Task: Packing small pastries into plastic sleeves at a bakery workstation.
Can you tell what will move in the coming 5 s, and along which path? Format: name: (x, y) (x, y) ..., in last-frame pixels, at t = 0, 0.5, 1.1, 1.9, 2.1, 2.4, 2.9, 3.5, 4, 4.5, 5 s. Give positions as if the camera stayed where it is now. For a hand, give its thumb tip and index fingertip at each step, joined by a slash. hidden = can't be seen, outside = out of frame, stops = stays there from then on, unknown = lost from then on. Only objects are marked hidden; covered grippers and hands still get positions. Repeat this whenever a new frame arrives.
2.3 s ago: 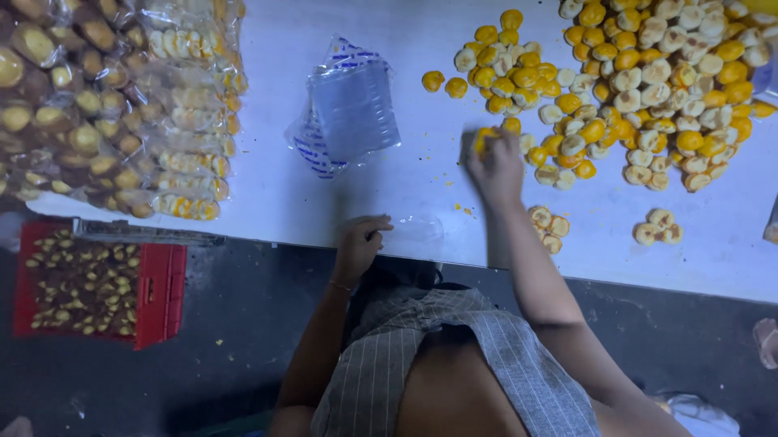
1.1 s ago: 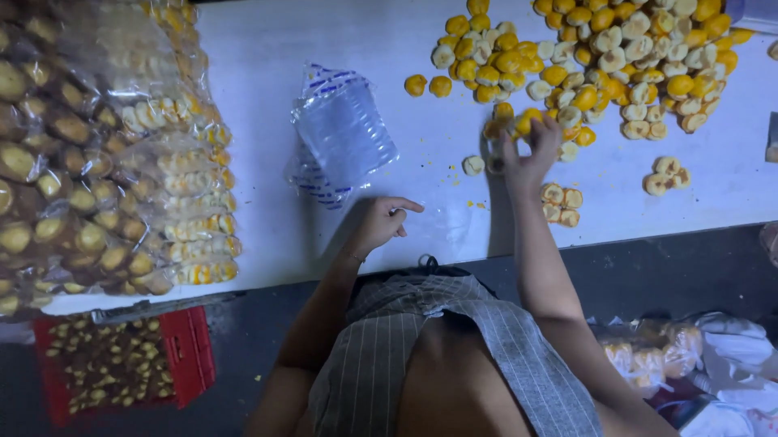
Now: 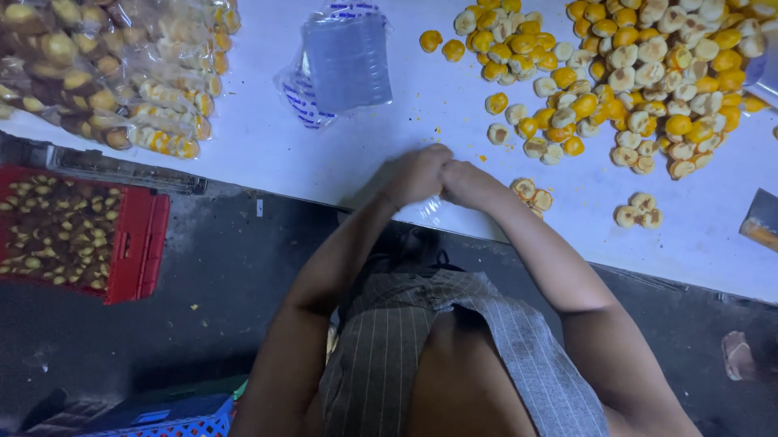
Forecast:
clear plastic sleeve: (425, 204) (433, 184) (404, 157) (309, 88) (275, 78) (206, 18) outside stops
clear plastic sleeve: hidden hidden hidden hidden hidden hidden hidden (430, 140) (400, 201) (383, 191) (370, 165)
stack of yellow pastries: hidden hidden (384, 172) (289, 98) (276, 86) (204, 20) outside stops
stack of yellow pastries: hidden hidden hidden hidden hidden hidden hidden hidden (512, 110) (453, 54) (429, 21)
left hand: (447, 172)/(451, 167) (443, 153)/(458, 140) (375, 136)/(386, 138) (266, 61)/(266, 55) (251, 74)/(241, 74) (156, 41)/(139, 23) (344, 108)/(349, 105) (411, 167)/(425, 168) (370, 184)/(384, 178) (344, 181)/(363, 171) (321, 150)/(340, 140)
right hand: (442, 196)/(435, 183) (443, 179)/(436, 170) (496, 130)/(505, 132) (335, 78)/(362, 58) (285, 40)/(289, 62) (215, 9)/(226, 9) (304, 38)/(307, 28) (422, 100)/(419, 102) (503, 120)/(515, 104) (448, 75)/(456, 56) (423, 37)/(436, 3)

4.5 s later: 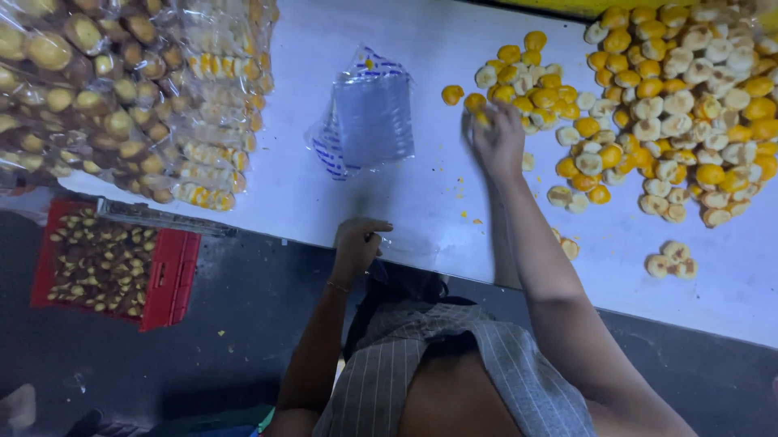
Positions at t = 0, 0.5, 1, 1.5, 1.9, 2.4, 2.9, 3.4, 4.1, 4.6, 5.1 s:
clear plastic sleeve: (411, 244) (398, 218) (420, 205) (440, 207) (461, 226) (448, 209) (374, 183) (219, 90) stops
clear plastic sleeve: hidden hidden hidden hidden hidden hidden hidden hidden (371, 150) (435, 230) (442, 255)
stack of yellow pastries: (479, 112) (454, 79) (453, 96) (429, 172) (447, 233) (428, 230) (359, 201) (214, 87) stops
pale round pastry: (526, 161) (526, 161) (526, 161) (526, 161) (526, 161) (485, 196) hidden hidden hidden hidden hidden
left hand: (373, 234)/(391, 224) (351, 204)/(369, 194) (394, 178)/(407, 173) (455, 211)/(465, 197) (429, 201)/(439, 198) (419, 191)/(425, 199) (340, 171)/(343, 173) (221, 157)/(210, 153) (367, 144)/(367, 143) (426, 201)/(429, 199) (416, 239)/(428, 236)
right hand: (474, 130)/(482, 113) (449, 92)/(462, 63) (442, 119)/(456, 80) (444, 208)/(442, 198) (464, 256)/(440, 210) (485, 197)/(494, 186) (413, 178)/(416, 148) (231, 74)/(232, 69) (388, 158)/(386, 152) (494, 215)/(492, 207) (575, 213)/(579, 199)

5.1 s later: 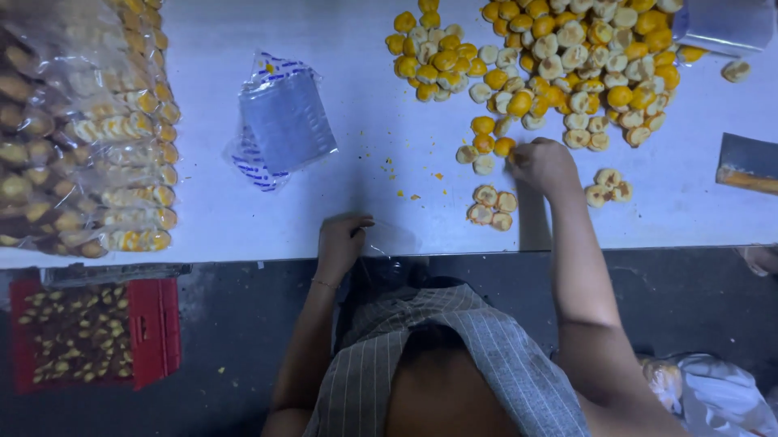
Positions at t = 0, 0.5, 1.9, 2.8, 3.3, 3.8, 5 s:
clear plastic sleeve: (391, 239) (384, 244) (363, 216) (394, 236) (395, 247) (415, 234) (315, 190)
stack of yellow pastries: (515, 155) (549, 100) (479, 162) (469, 135) (521, 126) (468, 148) (312, 198)
yellow round pastry: hidden hidden hidden (380, 138) (380, 138) (380, 138) (283, 168)
left hand: (362, 230)/(373, 224) (355, 233)/(369, 225) (313, 186)/(335, 181) (383, 211)/(397, 201) (361, 250)/(376, 233) (399, 214)/(408, 199) (278, 162)/(290, 166)
right hand: (513, 165)/(515, 150) (533, 114)/(557, 93) (465, 173)/(488, 152) (442, 157)/(477, 123) (500, 124)/(553, 111) (457, 170)/(478, 130) (299, 175)/(296, 160)

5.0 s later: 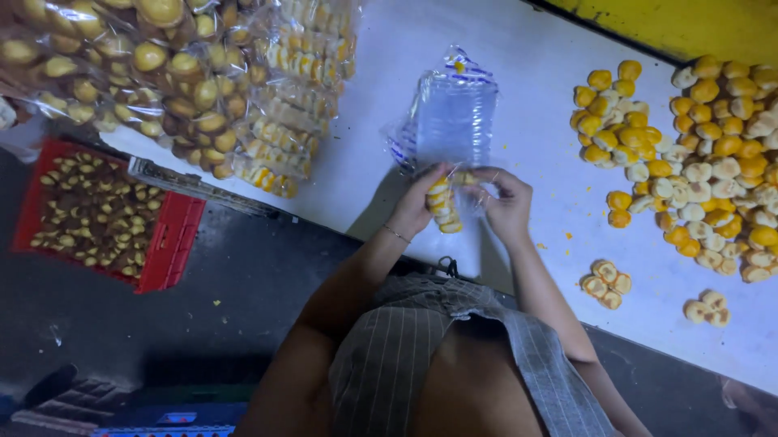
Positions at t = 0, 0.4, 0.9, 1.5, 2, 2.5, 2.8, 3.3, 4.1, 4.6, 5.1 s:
clear plastic sleeve: (455, 200) (416, 168) (295, 88) stops
clear plastic sleeve: hidden hidden hidden hidden (460, 168) (465, 190) (487, 199) (550, 279) (526, 285) (520, 281) (528, 276)
stack of yellow pastries: (442, 204) (403, 180) (291, 86) stops
stack of yellow pastries: hidden hidden hidden hidden hidden hidden hidden hidden (661, 240) (591, 202) (672, 219)
left hand: (440, 163)/(446, 170) (394, 134)/(396, 132) (260, 134)/(262, 122) (445, 149)/(447, 148) (459, 177)/(456, 167) (459, 211)/(457, 199) (480, 201)/(480, 200) (520, 252)/(525, 251) (485, 261)/(498, 257) (481, 255)/(497, 254) (494, 253)/(513, 252)
right hand: (466, 188)/(473, 175) (444, 150)/(436, 135) (321, 83)/(319, 81) (450, 142)/(451, 129) (470, 170)/(466, 165) (469, 205)/(474, 198) (486, 208)/(483, 202) (612, 269)/(608, 256) (649, 244)/(674, 237) (591, 223)/(597, 212) (646, 223)/(684, 216)

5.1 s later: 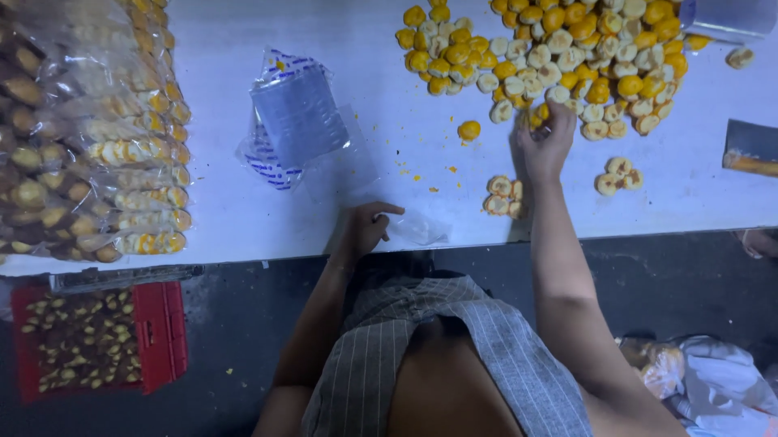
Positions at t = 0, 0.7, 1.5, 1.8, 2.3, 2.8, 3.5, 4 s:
clear plastic sleeve: (416, 227) (446, 203) (407, 202) (369, 201) (238, 190) (133, 167) (121, 175) (121, 175)
clear plastic sleeve: (337, 170) (337, 170) (337, 170) (337, 170) hidden hidden (379, 178) (414, 225)
stack of yellow pastries: (540, 114) (439, 190) (396, 220) (365, 218) (254, 204) (201, 192) (121, 175) (121, 175)
yellow round pastry: (469, 130) (469, 130) (434, 156) (420, 167) hidden hidden hidden hidden
left hand: (382, 220)/(402, 211) (425, 187)/(436, 174) (378, 193)/(388, 197) (339, 178)/(352, 190) (208, 187)/(213, 184) (213, 232)/(227, 235) (362, 175)/(366, 168) (375, 213)/(388, 208)
right hand: (522, 128)/(544, 107) (452, 207)/(425, 179) (435, 176)/(439, 166) (437, 164)/(434, 155) (299, 166)/(296, 143) (149, 165)/(140, 154) (383, 170)/(379, 166) (437, 65)/(447, 48)

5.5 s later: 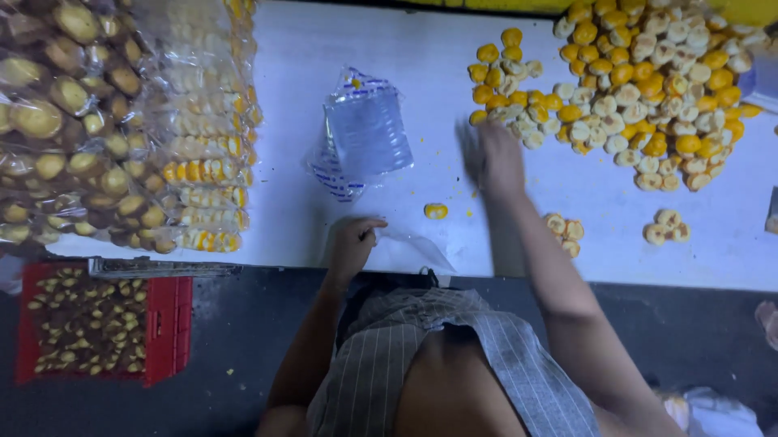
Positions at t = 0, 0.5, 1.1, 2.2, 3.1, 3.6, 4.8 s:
clear plastic sleeve: (413, 249) (405, 249) (446, 256) (455, 258) (427, 228) (437, 245) (368, 236)
stack of yellow pastries: hidden (522, 179) (519, 147) (511, 128) (441, 211) hidden (351, 255)
left hand: (373, 233)/(388, 222) (365, 226)/(382, 218) (403, 252)/(419, 244) (428, 264)/(439, 249) (441, 196)/(459, 191) (439, 217)/(455, 204) (313, 245)/(314, 239)
right hand: (475, 157)/(471, 132) (518, 192)/(524, 176) (515, 158)/(520, 134) (504, 149)/(518, 124) (464, 216)/(448, 208) (442, 234)/(429, 206) (381, 242)/(383, 201)

